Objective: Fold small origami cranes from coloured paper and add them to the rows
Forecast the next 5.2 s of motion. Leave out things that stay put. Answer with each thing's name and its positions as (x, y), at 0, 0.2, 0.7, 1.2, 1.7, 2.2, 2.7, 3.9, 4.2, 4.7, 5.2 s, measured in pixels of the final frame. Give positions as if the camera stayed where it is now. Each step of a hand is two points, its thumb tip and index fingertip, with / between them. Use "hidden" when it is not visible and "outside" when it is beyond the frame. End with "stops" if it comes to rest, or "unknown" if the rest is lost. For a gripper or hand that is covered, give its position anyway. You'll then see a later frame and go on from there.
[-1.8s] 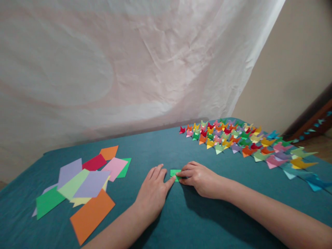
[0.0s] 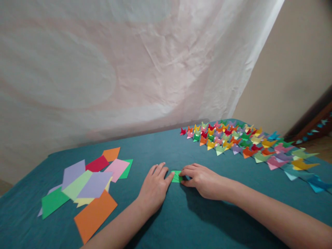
small green folded origami paper: (177, 176) (177, 176) (176, 176) (178, 172) (181, 172) stops
left hand: (169, 181)/(175, 174) (167, 180)/(176, 175) (175, 181)/(175, 172) (178, 177)/(177, 166) (182, 174)/(180, 174) (181, 175)/(181, 174) (176, 179)/(179, 179) (180, 178)/(181, 181) stops
right hand: (188, 187)/(182, 187) (188, 186)/(182, 187) (190, 180)/(181, 186) (185, 179)/(185, 171) (188, 174)/(188, 175) (188, 173)/(187, 175) (187, 177)/(186, 179) stops

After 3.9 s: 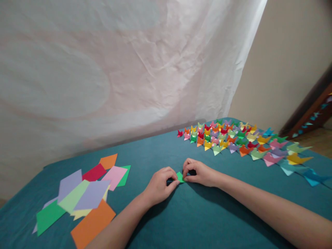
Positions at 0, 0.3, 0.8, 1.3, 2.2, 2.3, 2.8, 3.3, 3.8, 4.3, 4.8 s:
left hand: (178, 182)/(179, 184) (179, 181)/(179, 184) (178, 181)/(179, 183) (178, 179)/(178, 182) (180, 183)/(183, 183) (181, 189)/(184, 184) (187, 201)/(184, 183) (187, 202)/(184, 183) (186, 202)/(184, 183) stops

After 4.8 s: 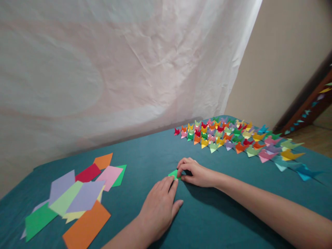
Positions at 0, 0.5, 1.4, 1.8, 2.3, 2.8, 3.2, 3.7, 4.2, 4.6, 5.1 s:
left hand: (181, 202)/(180, 182) (181, 202)/(179, 182) (182, 202)/(180, 182) (180, 202)/(180, 182) (179, 200)/(178, 182) (180, 200)/(178, 182) (178, 197)/(177, 183) (176, 196)/(175, 183) (172, 192)/(175, 184) (172, 190)/(173, 182) (174, 190)/(175, 177)
right hand: (183, 178)/(179, 178) (188, 183)/(178, 181) (188, 184)/(179, 183) (188, 184)/(179, 183) (188, 184)/(179, 183) (188, 186)/(177, 183) (186, 185)/(179, 183) (190, 185)/(183, 184) (190, 184)/(183, 185) (188, 175)/(182, 181) (185, 174)/(177, 173)

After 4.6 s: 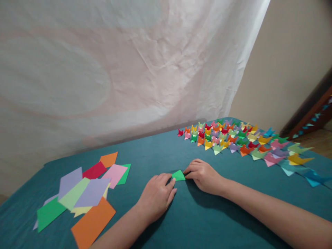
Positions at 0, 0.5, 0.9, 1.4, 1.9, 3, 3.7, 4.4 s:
left hand: (175, 190)/(177, 182) (177, 190)/(178, 177) (177, 190)/(180, 177) (177, 188)/(181, 184) (176, 187)/(180, 185) (175, 183)/(177, 183) (172, 184)/(174, 186) (173, 185)/(174, 186)
right hand: (191, 175)/(185, 181) (188, 174)/(180, 173) (186, 176)/(183, 179) (183, 183)/(185, 186) (184, 184)/(182, 184) (184, 180)/(185, 183) stops

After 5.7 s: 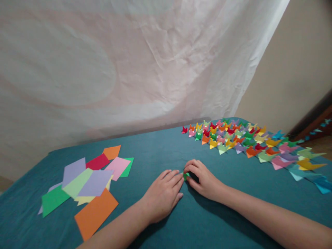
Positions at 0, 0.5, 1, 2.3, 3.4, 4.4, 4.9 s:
left hand: (184, 195)/(187, 180) (183, 196)/(187, 181) (183, 195)/(187, 181) (182, 196)/(183, 185) (181, 195)/(182, 185) (180, 188)/(183, 176) (179, 187)/(182, 177)
right hand: (190, 177)/(185, 175) (191, 182)/(183, 180) (192, 185)/(185, 181) (191, 185)/(188, 182) (190, 186)/(183, 180) (189, 176)/(184, 173) (190, 180)/(183, 174)

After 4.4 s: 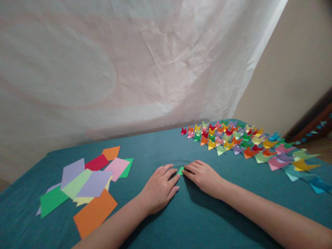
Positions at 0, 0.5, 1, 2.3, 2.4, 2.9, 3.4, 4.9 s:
left hand: (179, 188)/(182, 177) (178, 187)/(181, 177) (175, 185)/(177, 181) (182, 188)/(184, 177) (183, 189)/(185, 177) (182, 184)/(186, 179) (183, 183)/(185, 179) (179, 178)/(179, 174)
right hand: (188, 177)/(183, 173) (189, 180)/(182, 175) (189, 180)/(182, 175) (191, 177)/(186, 175) (191, 177)/(186, 175) (197, 177)/(183, 172) (188, 176)/(184, 175) (188, 175)/(187, 170)

